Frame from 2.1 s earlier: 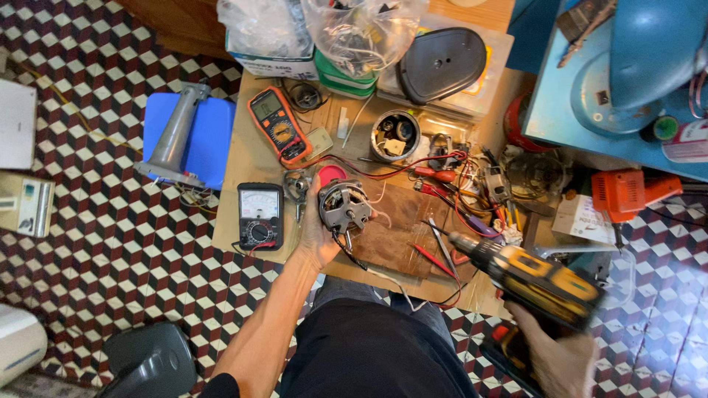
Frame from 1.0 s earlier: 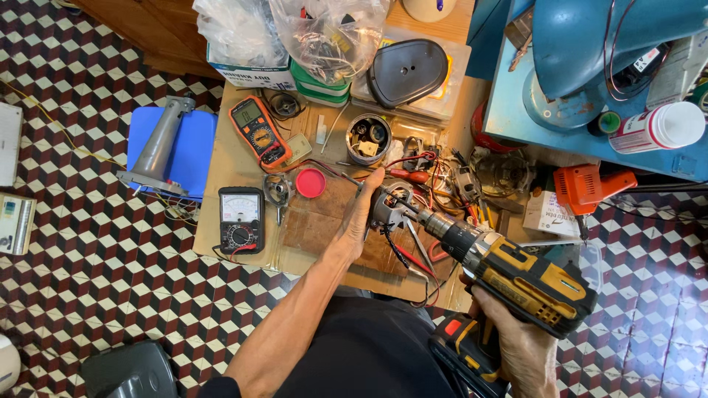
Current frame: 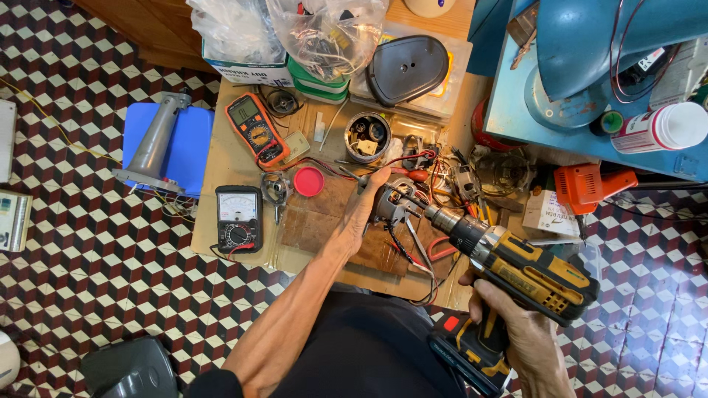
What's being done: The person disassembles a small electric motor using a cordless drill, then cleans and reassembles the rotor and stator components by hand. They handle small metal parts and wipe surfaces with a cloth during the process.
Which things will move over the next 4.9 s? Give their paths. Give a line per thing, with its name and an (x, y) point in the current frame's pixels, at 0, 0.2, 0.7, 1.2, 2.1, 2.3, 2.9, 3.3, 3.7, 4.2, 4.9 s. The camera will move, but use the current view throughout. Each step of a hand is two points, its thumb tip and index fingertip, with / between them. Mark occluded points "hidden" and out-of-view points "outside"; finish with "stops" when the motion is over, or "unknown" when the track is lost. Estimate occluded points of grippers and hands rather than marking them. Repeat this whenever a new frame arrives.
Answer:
yellow and black cordless drill: (518, 276) (517, 273) (512, 275) (497, 274) (497, 296) (488, 295) (474, 284) (458, 273) (439, 265) (430, 264) (445, 240)
motor stator with copper windings and housing: (395, 203) (392, 205) (389, 207) (384, 211) (366, 209) (360, 206) (360, 204) (364, 206) (357, 208) (354, 208) (347, 207)
motor rotor with shaft and end cap: (367, 186) (365, 186) (363, 188) (357, 196) hidden hidden hidden hidden hidden hidden hidden
left hand: (385, 173)/(404, 174) (384, 176)/(404, 187) (381, 177)/(401, 190) (370, 180)/(385, 202) (348, 182)/(370, 201) (340, 177)/(370, 193) (339, 173)/(368, 189) (345, 176)/(369, 196) (336, 179)/(367, 192) (334, 179)/(365, 194) (327, 179)/(356, 193)
right hand: (483, 286)/(478, 267) (484, 283)/(481, 271) (479, 281)/(476, 271) (464, 284)/(462, 278) (458, 306)/(458, 299) (455, 308)/(455, 305) (442, 300)/(444, 299) (430, 297)/(430, 277) (411, 282)/(419, 256) (407, 283)/(418, 248) (421, 258)/(422, 243)

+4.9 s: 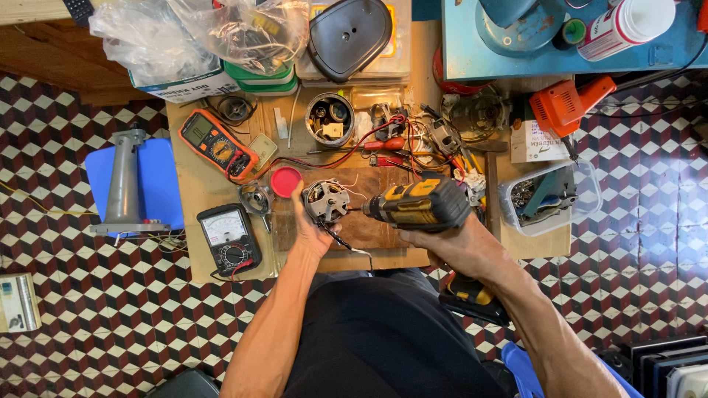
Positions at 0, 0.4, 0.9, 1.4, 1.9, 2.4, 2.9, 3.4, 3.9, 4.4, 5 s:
yellow and black cordless drill: (426, 210) (427, 208) (446, 220) (458, 223) (451, 220) (442, 223) (450, 224) (448, 224) (446, 224) (447, 223) (468, 233)
left hand: (297, 180)/(330, 184) (295, 178)/(328, 185) (296, 176)/(331, 183) (302, 181)/(340, 188) (302, 182)/(341, 185) (306, 181)/(341, 188) (304, 186)/(330, 181) (308, 187)/(334, 186) (307, 187)/(331, 187) (308, 187)/(329, 187) (312, 179)/(333, 196)
right hand: (405, 236)/(405, 219) (408, 234)/(411, 226) (426, 248)/(424, 235) (431, 243)/(429, 238) (425, 242)/(423, 239) (421, 247)/(420, 238) (422, 243)/(422, 244) (421, 244)/(423, 247) (419, 242)/(422, 247) (421, 242)/(423, 244) (439, 257)/(438, 254)

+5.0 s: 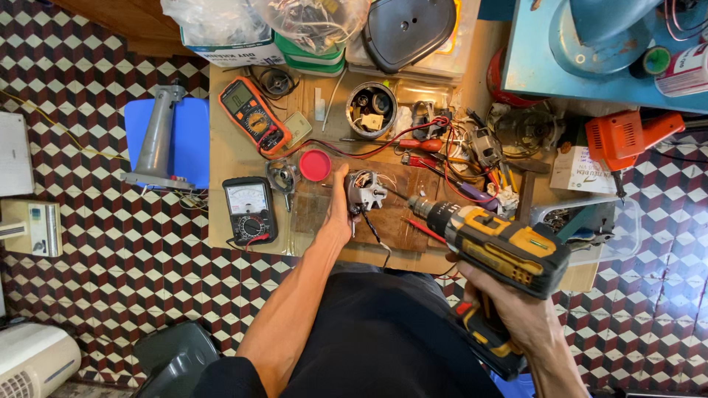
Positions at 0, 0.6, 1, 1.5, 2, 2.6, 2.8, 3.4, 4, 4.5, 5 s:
yellow and black cordless drill: (498, 251) (464, 250) (463, 249) (462, 243) (471, 230) (477, 226) (477, 226) (476, 230) (502, 237) (475, 197) (469, 201)
left hand: (343, 166)/(359, 186) (349, 164)/(366, 184) (347, 164)/(365, 185) (345, 164)/(362, 181) (343, 164)/(355, 183) (343, 166)/(347, 175) (342, 166)/(345, 176) (343, 166)/(353, 181) (342, 171)/(359, 183) (353, 177)/(359, 182) (358, 177)/(369, 187)
right hand: (462, 270)/(461, 266) (437, 272)/(439, 273) (438, 273)/(440, 274) (434, 262)/(436, 267) (448, 243)/(447, 246) (453, 236)/(447, 236) (454, 236)/(448, 236) (455, 241)/(448, 240) (487, 244)/(479, 235) (474, 212)/(488, 206) (373, 211)/(414, 187)

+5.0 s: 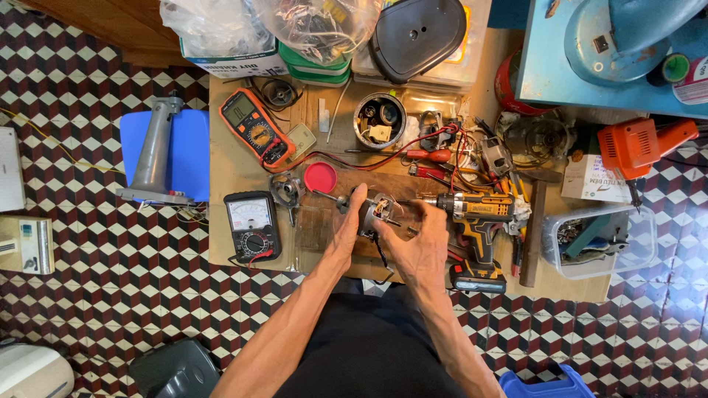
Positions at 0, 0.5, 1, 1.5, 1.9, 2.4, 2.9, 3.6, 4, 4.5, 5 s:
motor stator with copper windings and housing: (376, 213) (374, 211) (376, 207) (385, 209) (389, 209) (390, 209) (390, 206) (379, 215) stops
motor rotor with shaft and end cap: (346, 205) (344, 203) (346, 200) (358, 198) (363, 196) (363, 197) (365, 197) (353, 196) (355, 197) (352, 204) (358, 207)
left hand: (361, 190)/(371, 198) (348, 187)/(367, 195) (354, 187)/(371, 191) (359, 191)/(369, 198) (357, 183)/(363, 190) (355, 178)/(368, 188) (353, 179)/(366, 181) (356, 193)/(361, 189) (357, 193)/(364, 188) (366, 193)/(360, 192) (371, 192)/(353, 200)
right hand: (377, 226)/(419, 200) (359, 219)/(394, 198) (365, 216)/(393, 198) (379, 217)/(390, 199) (380, 214)/(390, 197) (384, 210)/(392, 196) (381, 211)/(397, 190) (410, 205)/(407, 201) (409, 206)/(408, 202) (420, 209)/(421, 205) (394, 209)/(394, 204)

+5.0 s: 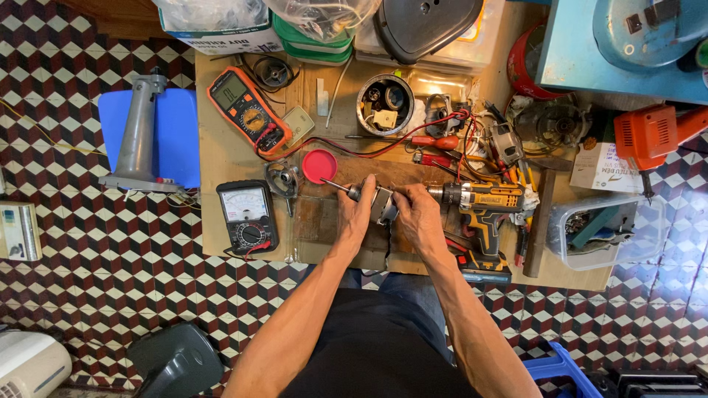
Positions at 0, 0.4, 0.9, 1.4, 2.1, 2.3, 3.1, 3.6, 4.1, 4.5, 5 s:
motor stator with copper windings and housing: (383, 206) (377, 207) (372, 203) (379, 208) (425, 221) (428, 217) (407, 216) (397, 214) (394, 216) (399, 214) (404, 213)
motor rotor with shaft and end cap: (357, 195) (352, 197) (352, 194) (352, 195) (346, 195) (343, 200) (349, 204) stops
left hand: (371, 178)/(351, 185) (361, 186)/(348, 199) (361, 184)/(354, 185) (355, 184)/(348, 185) (338, 184)/(318, 187) (334, 191)/(326, 191) (402, 219)/(400, 205) (376, 206)/(394, 204) (371, 207)/(390, 206) (384, 217)/(386, 202) (424, 236)/(388, 198)
right hand: (395, 196)/(396, 191) (394, 203)/(399, 199) (367, 233)/(381, 180) (376, 232)/(389, 186) (412, 244)/(446, 202) (409, 242)/(448, 197) (392, 240)/(424, 187) (453, 222)/(446, 212) (429, 227)/(430, 212) (418, 223)/(423, 207) (440, 211)/(421, 204)

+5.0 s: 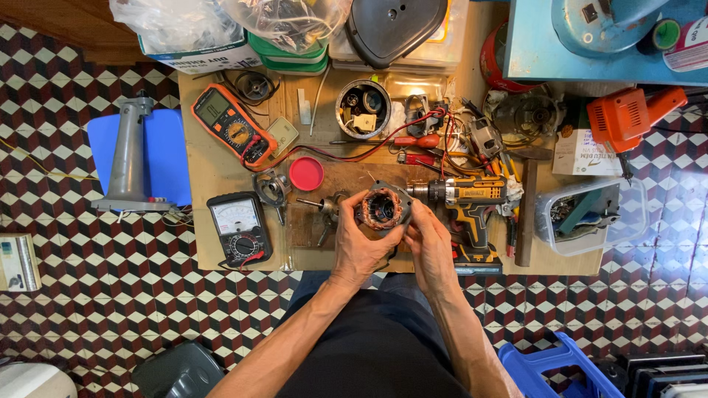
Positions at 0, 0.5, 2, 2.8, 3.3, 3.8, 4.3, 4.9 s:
yellow and black cordless drill: (472, 201) (472, 201) (472, 201) (472, 201) (467, 192) (491, 184) (510, 174) (506, 176)
motor stator with copper windings and housing: (384, 209) (393, 215) (383, 217) (372, 218) (393, 231) (408, 235) (412, 231) (370, 247)
long thin motor screw: hidden hidden hidden (402, 207) (395, 192) (395, 192) (395, 192) hidden
left hand: (404, 229)/(367, 195) (412, 238)/(375, 189) (396, 238)/(373, 191) (390, 236)/(363, 197) (404, 252)/(381, 208) (418, 249)/(393, 211) (424, 246)/(397, 209) (389, 254)/(351, 223)
right hand: (418, 204)/(400, 199) (428, 209)/(411, 200) (414, 212)/(409, 213) (405, 198)/(406, 203) (456, 224)/(474, 215) (470, 207)/(497, 199) (491, 198)/(514, 196) (386, 192)/(388, 184)

